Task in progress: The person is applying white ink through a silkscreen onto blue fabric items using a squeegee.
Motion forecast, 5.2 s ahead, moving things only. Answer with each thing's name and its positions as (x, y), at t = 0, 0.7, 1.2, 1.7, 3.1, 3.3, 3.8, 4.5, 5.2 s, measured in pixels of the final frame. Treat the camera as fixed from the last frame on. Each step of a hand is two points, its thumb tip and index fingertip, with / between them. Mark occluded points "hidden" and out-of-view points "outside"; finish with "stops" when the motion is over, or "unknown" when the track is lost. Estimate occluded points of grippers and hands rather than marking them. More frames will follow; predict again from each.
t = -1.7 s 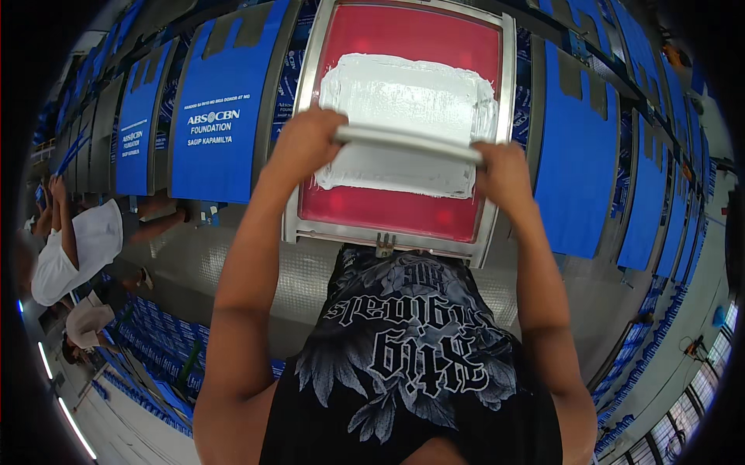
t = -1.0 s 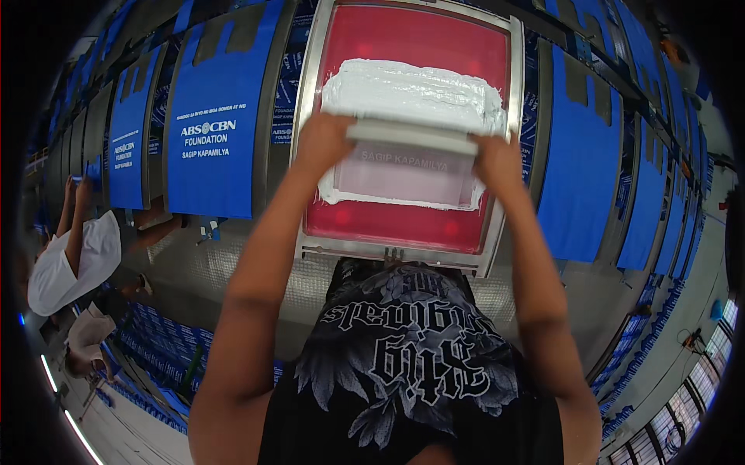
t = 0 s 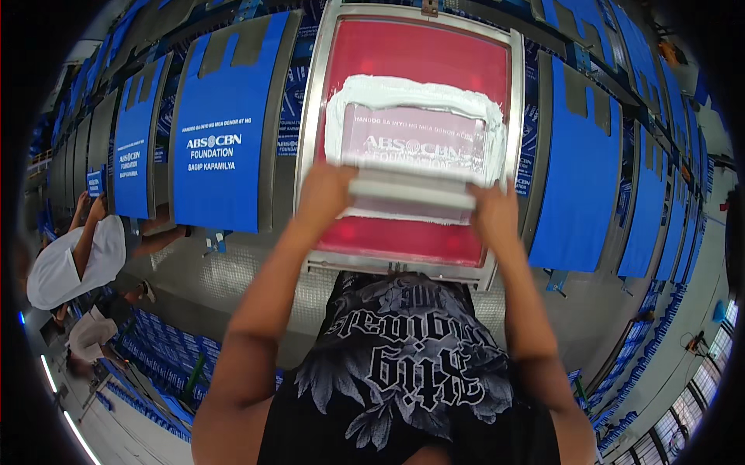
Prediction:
metal-handled squeegee: (411, 193) (414, 76) (399, 178) (401, 210) (574, 202) (573, 206) (574, 252) (597, 182) (593, 223)
red silkscreen with aluminum frame: (414, 142) (409, 141) (413, 139) (404, 139) (565, 184) (563, 187) (566, 181) stops
left hand: (349, 190)/(352, 178) (389, 282)/(379, 291) (407, 283)/(405, 296) (393, 274)/(381, 283) (504, 210)/(486, 196) (500, 210)/(482, 194) (541, 252)/(549, 236) (560, 182)/(571, 168) (559, 221)/(570, 206)
right hand: (481, 209)/(470, 191) (487, 99)/(477, 75) (469, 195)/(452, 176) (481, 230)/(480, 209) (611, 227)/(611, 215) (609, 230)/(607, 219) (600, 262)/(600, 248) (623, 198)/(622, 182) (614, 242)/(612, 227)

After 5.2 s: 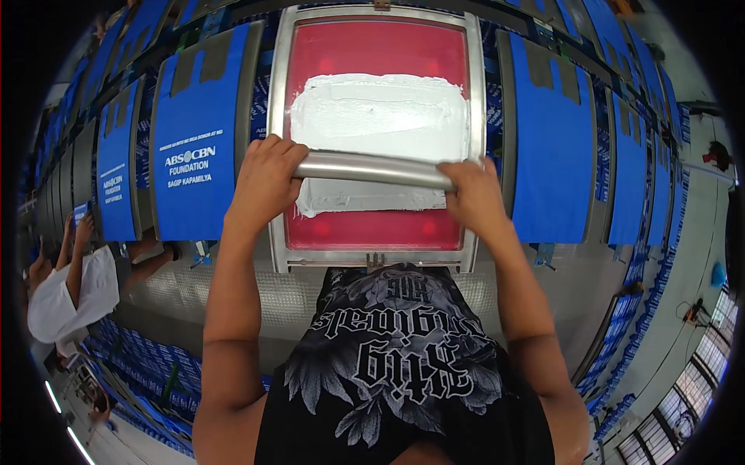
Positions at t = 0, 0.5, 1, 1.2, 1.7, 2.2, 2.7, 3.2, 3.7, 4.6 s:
metal-handled squeegee: (374, 170) (378, 149) (380, 197) (378, 204) (381, 219) (381, 218) (378, 206) (378, 183) (375, 88) (363, 118)
left hand: (292, 180)/(304, 159) (315, 171)/(320, 148) (311, 220)/(316, 199) (310, 218)/(314, 200) (319, 234)/(324, 214) (311, 227)/(322, 213) (308, 214)/(318, 198) (312, 193)/(315, 175) (319, 96)/(308, 83) (388, 277)/(387, 294)
right hand: (455, 191)/(442, 169) (454, 154)/(440, 135) (460, 210)/(448, 189) (460, 209)/(446, 189) (451, 217)/(439, 202) (455, 226)/(440, 208) (457, 216)/(441, 196) (462, 192)/(445, 173) (451, 99)/(435, 85) (437, 131)/(414, 110)

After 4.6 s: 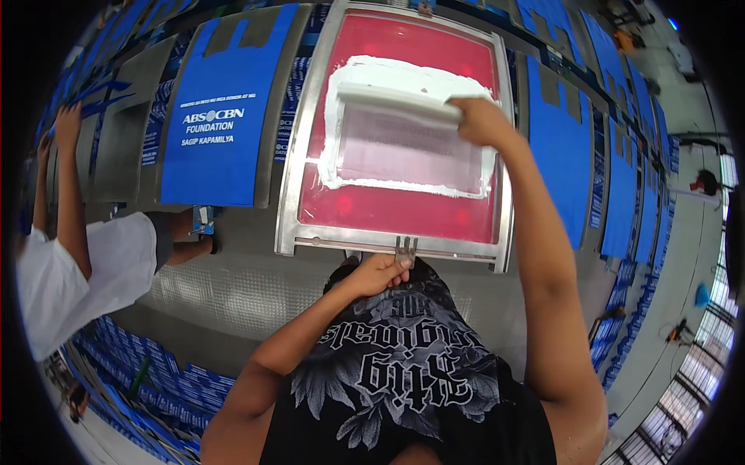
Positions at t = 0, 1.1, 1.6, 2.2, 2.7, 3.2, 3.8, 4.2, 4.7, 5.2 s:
metal-handled squeegee: (402, 105) (446, 164) (562, 204) (554, 198) (549, 188) (553, 200) (573, 186) (561, 219) (564, 154) (562, 157)
red silkscreen with aluminum frame: (406, 123) (436, 133) (551, 170) (547, 175) (545, 176) (550, 179) stops
left hand: (409, 261)/(405, 281) (323, 184)/(319, 175) (495, 196)/(482, 184) (490, 203)/(477, 193) (495, 198)/(476, 190) (489, 195)/(473, 186) (545, 177)/(550, 164) (523, 224)/(533, 208) (539, 150)/(537, 135) (541, 149)/(534, 137)
right hand: (469, 125)/(449, 105) (517, 184)/(513, 173) (601, 225)/(601, 214) (591, 213)/(589, 205) (589, 208)/(585, 198) (590, 214)/(587, 205) (599, 199)/(594, 185) (588, 234)/(587, 220) (591, 174)/(585, 163) (589, 173)/(584, 160)

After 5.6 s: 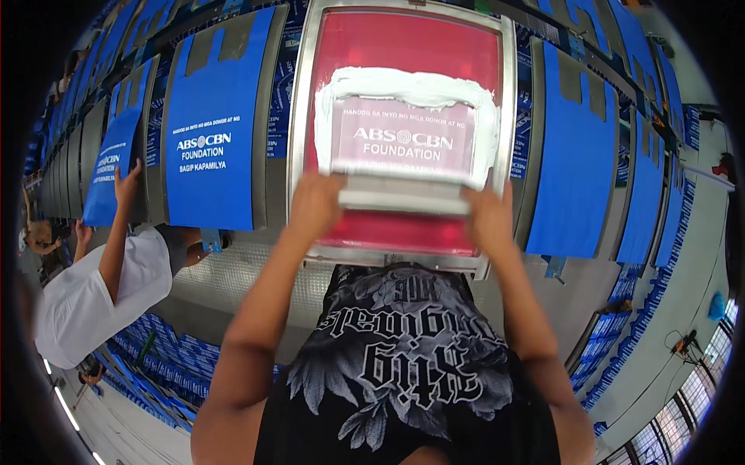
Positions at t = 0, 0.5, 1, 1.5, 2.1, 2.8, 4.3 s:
metal-handled squeegee: (403, 196) (404, 211) (403, 62) (400, 66) (384, 210) (456, 183) (575, 234)
red silkscreen with aluminum frame: (406, 130) (406, 130) (406, 130) (406, 133) (398, 129) (451, 150) (570, 175)
left hand: (335, 203)/(342, 180) (334, 217)/(345, 201) (334, 103)/(307, 84) (403, 275)/(399, 286) (395, 262)/(385, 276) (315, 199)/(313, 189) (555, 239)/(560, 220)
right hand: (477, 212)/(464, 194) (472, 230)/(462, 211) (492, 82)/(479, 64) (468, 78)/(447, 58) (461, 225)/(454, 202) (527, 200)/(525, 182) (604, 244)/(603, 229)

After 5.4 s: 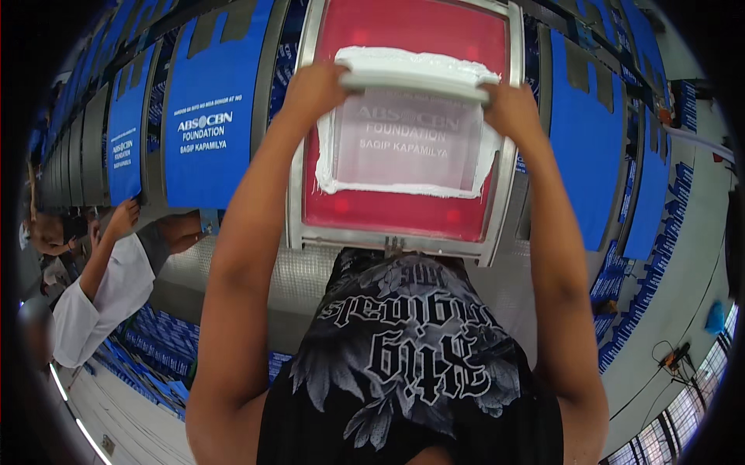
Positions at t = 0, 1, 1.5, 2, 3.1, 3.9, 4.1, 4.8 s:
metal-handled squeegee: (414, 85) (412, 93) (410, 46) (394, 100) (485, 171) (576, 174) (573, 181) (593, 179)
red silkscreen with aluminum frame: (407, 116) (407, 116) (407, 116) (404, 119) (474, 134) (563, 153) stops
left hand: (349, 100)/(347, 81) (355, 95)/(349, 79) (373, 251)/(355, 251) (406, 263)/(400, 278) (345, 180)/(335, 168) (499, 174)/(480, 163) (496, 180)/(482, 168) (563, 169)/(567, 161)
right hand: (494, 117)/(479, 100) (486, 110)/(475, 97) (487, 70)/(476, 48) (474, 126)/(453, 101) (555, 197)/(553, 180) (616, 202)/(614, 188) (612, 207)/(612, 194) (621, 198)/(617, 183)

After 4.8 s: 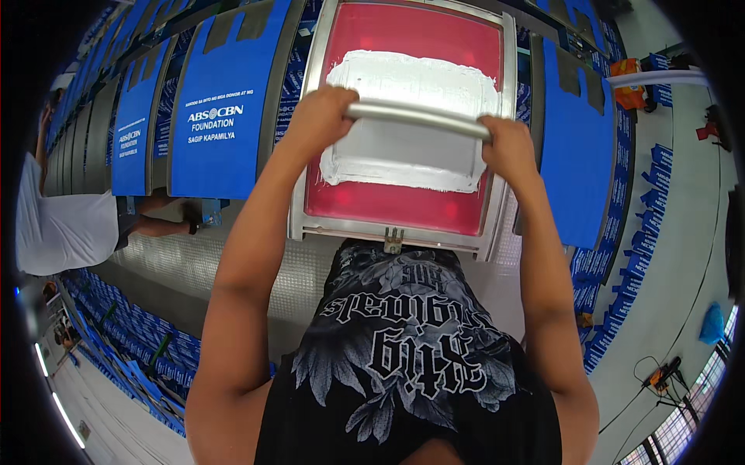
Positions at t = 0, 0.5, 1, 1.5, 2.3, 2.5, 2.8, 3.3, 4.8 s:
metal-handled squeegee: (417, 119) (405, 202) (405, 193) (408, 159) (416, 52) (405, 50) (398, 86) (397, 174) (567, 173)
red silkscreen with aluminum frame: (407, 116) (407, 116) (407, 116) (407, 116) (407, 116) (404, 119) (404, 111) (403, 115) (543, 151)
left hand: (351, 114)/(353, 104) (340, 208)/(346, 187) (334, 195)/(341, 177) (337, 159)/(341, 142) (377, 206)/(362, 206) (400, 259)/(391, 271) (403, 255)/(400, 272) (392, 243)/(386, 261) (505, 176)/(483, 167)
right hand: (493, 143)/(481, 124) (479, 217)/(466, 197) (479, 207)/(467, 190) (487, 182)/(474, 160) (490, 70)/(478, 53) (473, 66)/(459, 49) (470, 106)/(449, 86) (473, 195)/(474, 171) (607, 198)/(605, 188)

